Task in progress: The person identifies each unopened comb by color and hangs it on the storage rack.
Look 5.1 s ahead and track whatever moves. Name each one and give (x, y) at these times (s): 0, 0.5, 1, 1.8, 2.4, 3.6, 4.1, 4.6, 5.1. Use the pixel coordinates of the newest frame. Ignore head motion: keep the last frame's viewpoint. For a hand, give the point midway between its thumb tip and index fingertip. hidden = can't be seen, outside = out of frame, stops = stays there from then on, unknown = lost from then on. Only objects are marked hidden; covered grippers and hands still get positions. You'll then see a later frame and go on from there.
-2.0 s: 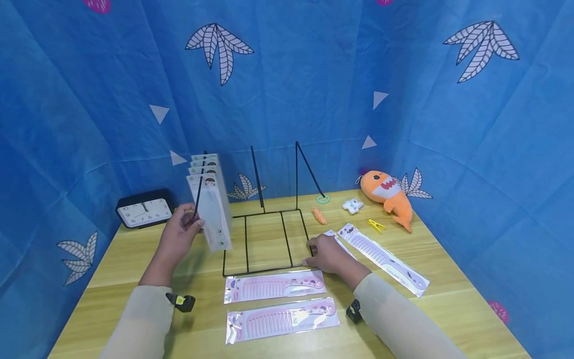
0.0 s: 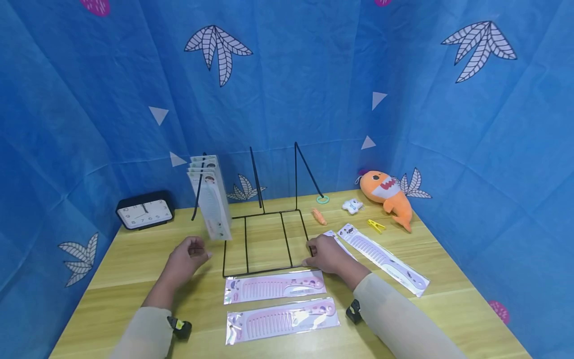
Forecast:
left hand: (211, 247) (223, 258) (228, 260) stops
right hand: (310, 259) (310, 259) (310, 259) (310, 258) (310, 259) (314, 251) (370, 254) (391, 263) (391, 263)

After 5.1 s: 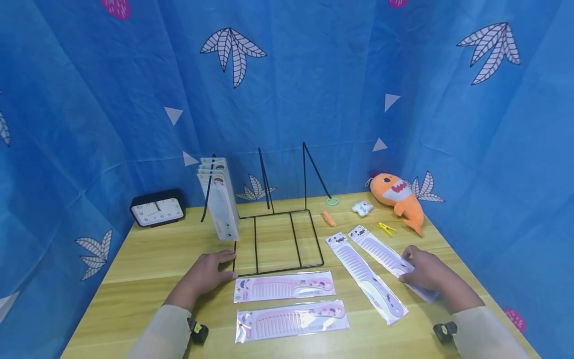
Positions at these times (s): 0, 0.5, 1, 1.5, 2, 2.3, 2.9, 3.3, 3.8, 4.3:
packaged purple comb: (391, 261) (391, 261) (390, 261) (379, 227) (343, 232) (308, 244) (272, 247) (272, 240) (270, 219) (266, 197)
right hand: (402, 267) (404, 260) (404, 256) (397, 240) (353, 246) (321, 257) (289, 260) (289, 254) (284, 232) (280, 210)

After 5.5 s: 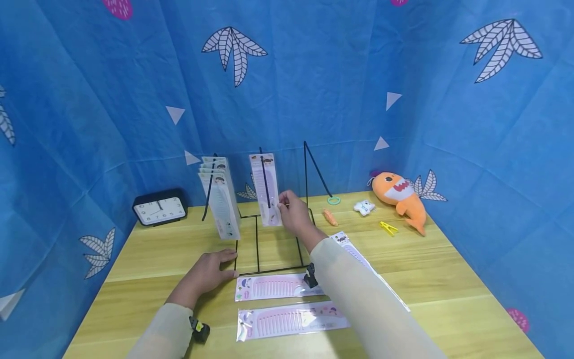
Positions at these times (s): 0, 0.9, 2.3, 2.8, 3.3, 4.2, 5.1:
packaged purple comb: (361, 261) (361, 261) (363, 274) (364, 274) (367, 275) (363, 251) (311, 242)
right hand: (281, 201) (282, 199) (367, 274) (368, 275) (373, 271) (375, 254) (325, 252)

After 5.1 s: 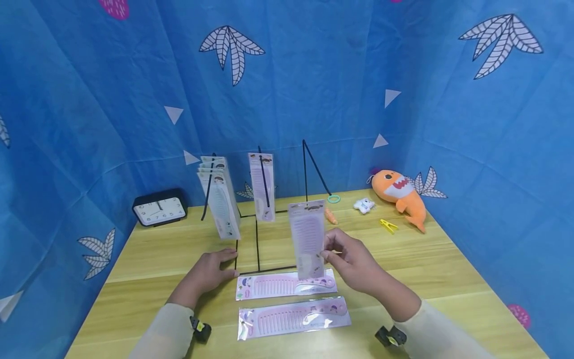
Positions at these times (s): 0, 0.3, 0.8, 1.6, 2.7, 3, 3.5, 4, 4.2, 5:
packaged purple comb: (309, 240) (284, 243) (276, 242) (275, 239) (267, 207) (266, 200) (266, 197) stops
right hand: (324, 251) (301, 253) (292, 251) (291, 247) (281, 216) (280, 210) (279, 206) (278, 204) (279, 204) (308, 270)

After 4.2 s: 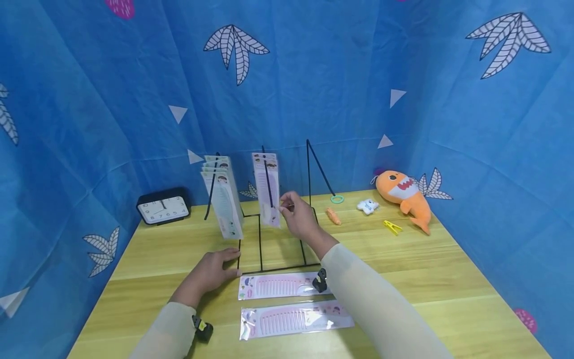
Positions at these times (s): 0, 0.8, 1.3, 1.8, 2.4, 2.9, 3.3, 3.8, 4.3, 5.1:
packaged pink comb: (297, 318) (297, 318) (296, 320) (297, 320) (297, 318) (297, 317) (291, 297) (316, 240) (333, 231) (332, 231)
right hand: (283, 204) (311, 271) (329, 309) (332, 310) (330, 309) (327, 297) (329, 291) (339, 263) (345, 258) (344, 258)

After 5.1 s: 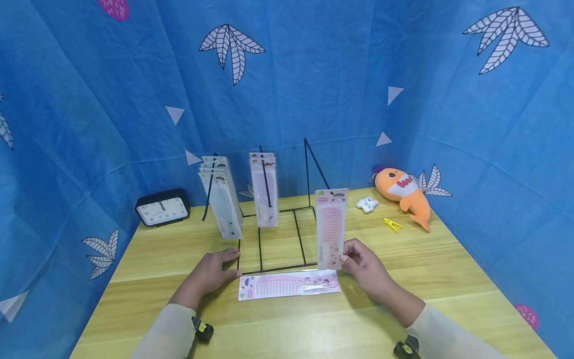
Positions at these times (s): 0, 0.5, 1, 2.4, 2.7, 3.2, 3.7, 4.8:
packaged pink comb: (331, 229) (330, 227) (325, 218) (310, 183) (310, 183) (309, 182) stops
right hand: (343, 257) (343, 252) (339, 243) (323, 207) (322, 206) (321, 204) (323, 205) (319, 280)

